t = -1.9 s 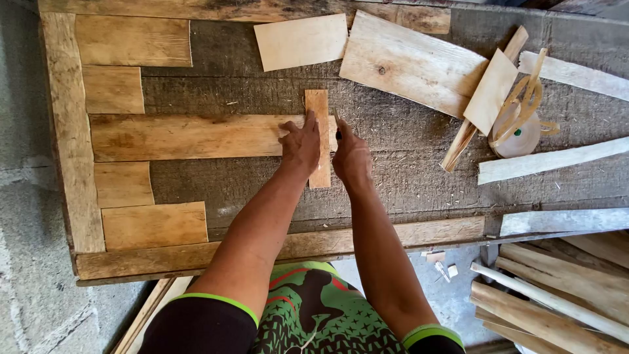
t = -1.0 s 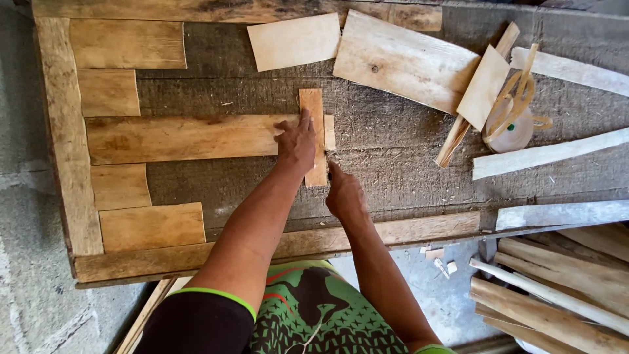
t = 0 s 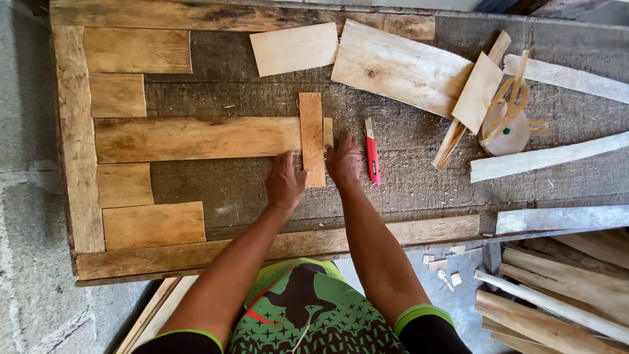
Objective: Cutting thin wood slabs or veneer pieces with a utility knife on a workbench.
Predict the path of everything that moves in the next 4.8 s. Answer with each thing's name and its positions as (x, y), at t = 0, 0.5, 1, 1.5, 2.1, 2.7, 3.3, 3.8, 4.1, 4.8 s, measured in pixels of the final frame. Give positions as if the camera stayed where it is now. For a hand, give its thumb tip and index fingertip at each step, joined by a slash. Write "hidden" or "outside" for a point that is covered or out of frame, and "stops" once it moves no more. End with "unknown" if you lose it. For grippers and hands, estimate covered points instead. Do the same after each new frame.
short narrow wood strip: (313, 140) (311, 139) (309, 139) (306, 139) (321, 152) (324, 158) (282, 174) (278, 183) (283, 187) (283, 177)
small veneer offcut: (328, 133) (330, 133) (377, 159) (334, 164) (474, 263) hidden hidden hidden hidden hidden
left hand: (308, 171)/(291, 150) (303, 175)/(293, 161) (306, 177)/(295, 164) (308, 177)/(303, 176) (310, 189)/(309, 183) (324, 201)/(321, 195) (262, 171)/(261, 165) (233, 183)/(229, 180) (236, 187)/(236, 187) (246, 107)/(239, 100)
right hand: (329, 144)/(344, 131) (329, 143)/(332, 144) (361, 161)/(362, 162) (325, 173)/(326, 176) (459, 247)/(460, 250) (335, 189)/(344, 167) (302, 199)/(306, 168) (306, 208)/(312, 175) (312, 208)/(313, 180) (313, 190)/(317, 169)

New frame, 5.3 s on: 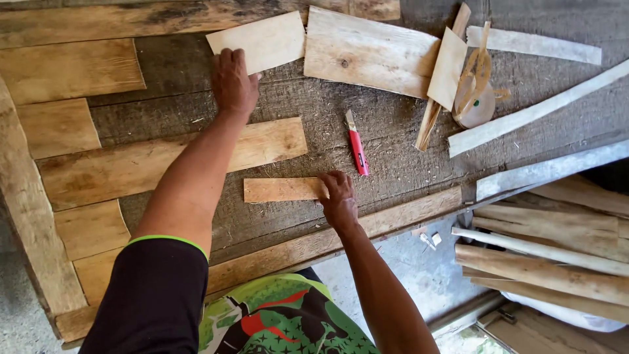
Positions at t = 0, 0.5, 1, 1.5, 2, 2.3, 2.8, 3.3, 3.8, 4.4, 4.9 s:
short narrow wood strip: (286, 189) (311, 191) (315, 200) (374, 190) (389, 201) stops
wide pale wood slab with a knot: (371, 52) (379, 65) (386, 67) (373, 99) (389, 126) (393, 125) (386, 131) (395, 136) (387, 129) (353, 154) (288, 146)
smooth rectangular veneer piece: (447, 69) (447, 69) (447, 69) (447, 69) (473, 90) (469, 81) (428, 108) (322, 148) (220, 178) (200, 194) (203, 203)
left hand: (257, 79)/(239, 52) (328, 79)/(312, 78) (329, 78)/(327, 79) (312, 134)/(307, 121) (332, 176)/(329, 177) (342, 184)/(333, 181) (334, 184)/(322, 175) (314, 184)/(309, 171) (228, 213)/(220, 204) (209, 228)/(201, 218) (206, 237)/(198, 227)
right hand: (318, 197)/(319, 174) (327, 203)/(331, 177) (333, 210)/(333, 186) (399, 201)/(404, 181) (460, 121)/(475, 126) (470, 113)/(470, 113) (427, 155)/(429, 153) (363, 184)/(364, 181) (380, 154)/(381, 158) (349, 182)/(348, 178) (321, 178)/(322, 174)

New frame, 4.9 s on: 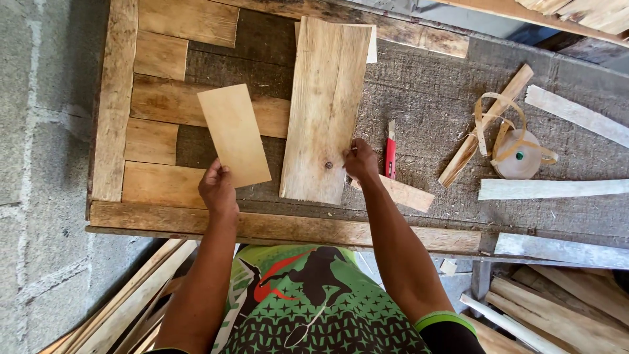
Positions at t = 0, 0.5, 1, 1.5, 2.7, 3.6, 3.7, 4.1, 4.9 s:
red utility knife: (390, 151) (390, 151) (390, 151) (390, 151) (390, 151) (395, 151) (397, 152) (390, 184) (514, 176)
short narrow wood strip: (395, 192) (395, 192) (395, 192) (395, 192) (395, 192) (395, 192) (395, 192) (389, 197) (495, 178)
wide pale wood slab with a knot: (325, 110) (329, 141) (345, 163) (341, 167) (340, 164) (341, 162) (343, 162) (342, 162) (401, 155)
smooth rectangular veneer piece: (234, 136) (282, 132) (335, 125) (334, 120) (333, 115) (336, 114) (337, 114) (337, 114) (401, 109)
left hand: (226, 166)/(222, 155) (266, 157)/(265, 147) (317, 145)/(318, 138) (317, 139)/(315, 135) (315, 122)/(312, 109) (316, 132)/(311, 120) (318, 131)/(313, 120) (319, 129)/(316, 118) (379, 123)/(376, 112)
right hand: (345, 151)/(347, 149) (354, 175)/(356, 174) (370, 197)/(370, 193) (349, 159)/(360, 145) (348, 149)/(352, 138) (387, 167)/(406, 160) (391, 168)/(403, 162) (381, 209)/(398, 183) (491, 191)/(520, 191)

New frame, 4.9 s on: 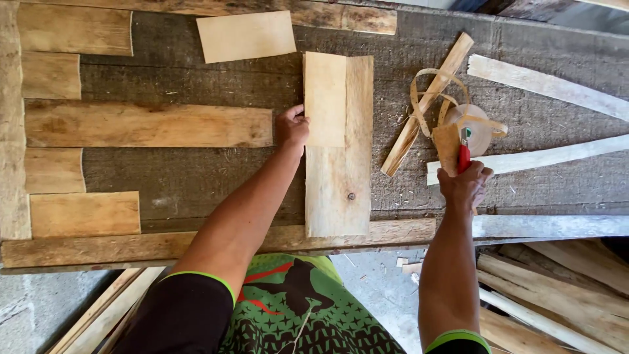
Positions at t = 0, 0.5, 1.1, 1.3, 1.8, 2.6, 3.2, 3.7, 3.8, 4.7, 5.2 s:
red utility knife: (464, 154) (373, 136) (368, 126) (364, 127) (363, 128) (361, 129) (373, 128) (353, 110) (344, 120) stops
wide pale wood slab with a knot: (338, 149) (349, 143) (349, 143) (347, 144) (347, 146) (345, 147) (332, 124) (337, 109) (332, 110) (336, 116) (339, 114)
smooth rectangular veneer piece: (325, 100) (339, 97) (338, 96) (337, 98) (337, 100) (336, 101) (304, 88) (290, 124) (292, 126) (296, 132) (298, 131)
left hand: (309, 118)/(305, 107) (320, 118)/(314, 116) (320, 122)/(316, 123) (318, 122)/(314, 124) (315, 121)/(311, 108) (326, 62)/(323, 51) (270, 51)/(263, 42) (248, 137)/(239, 137) (252, 139)/(243, 139) (254, 145)/(252, 145) (254, 143)/(252, 143)
right hand: (440, 173)/(471, 169) (364, 145)/(371, 141) (356, 135)/(364, 135) (355, 139)/(362, 138) (353, 141)/(362, 140) (351, 141)/(360, 140) (369, 138)/(383, 139) (348, 121)/(355, 124) (337, 130)/(347, 131) (336, 135)/(342, 137) (337, 135)/(343, 136)

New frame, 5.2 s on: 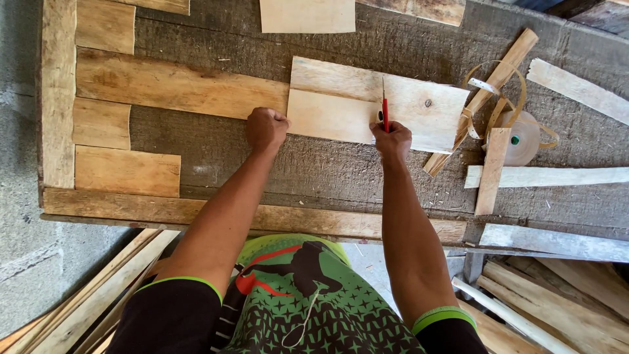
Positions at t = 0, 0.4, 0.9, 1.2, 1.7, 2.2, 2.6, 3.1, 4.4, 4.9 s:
red utility knife: (385, 111) (384, 110) (387, 111) (386, 111) (386, 112) (383, 111) (381, 129) (374, 134) stops
smooth rectangular veneer piece: (333, 116) (332, 115) (335, 114) (334, 114) (333, 113) (331, 113) (328, 113) (329, 113) (314, 110) (348, 105)
left hand: (286, 121)/(285, 121) (286, 115)/(284, 115) (283, 111)/(287, 107) (284, 110)/(285, 102) (284, 111)/(276, 96) (328, 126)/(332, 106) (331, 128)/(341, 99) (346, 106)/(335, 88) (312, 124)/(333, 108) (337, 141)/(365, 98)
right hand: (372, 125)/(377, 127) (370, 124)/(376, 126) (371, 124)/(376, 127) (370, 125)/(376, 127) (372, 124)/(377, 127) (369, 123)/(376, 128) (381, 144)/(394, 123) (372, 160)/(381, 133) (376, 160)/(376, 133) (378, 160)/(375, 134)

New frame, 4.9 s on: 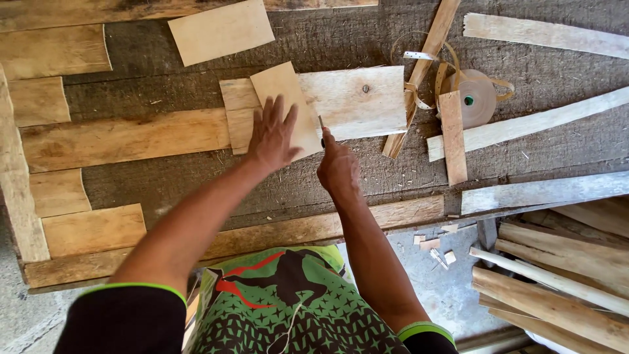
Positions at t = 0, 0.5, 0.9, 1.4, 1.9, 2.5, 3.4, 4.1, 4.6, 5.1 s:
left hand: (289, 149)/(303, 100) (299, 161)/(307, 128) (298, 168)/(308, 145) (302, 169)/(309, 129) (306, 165)/(311, 125) stops

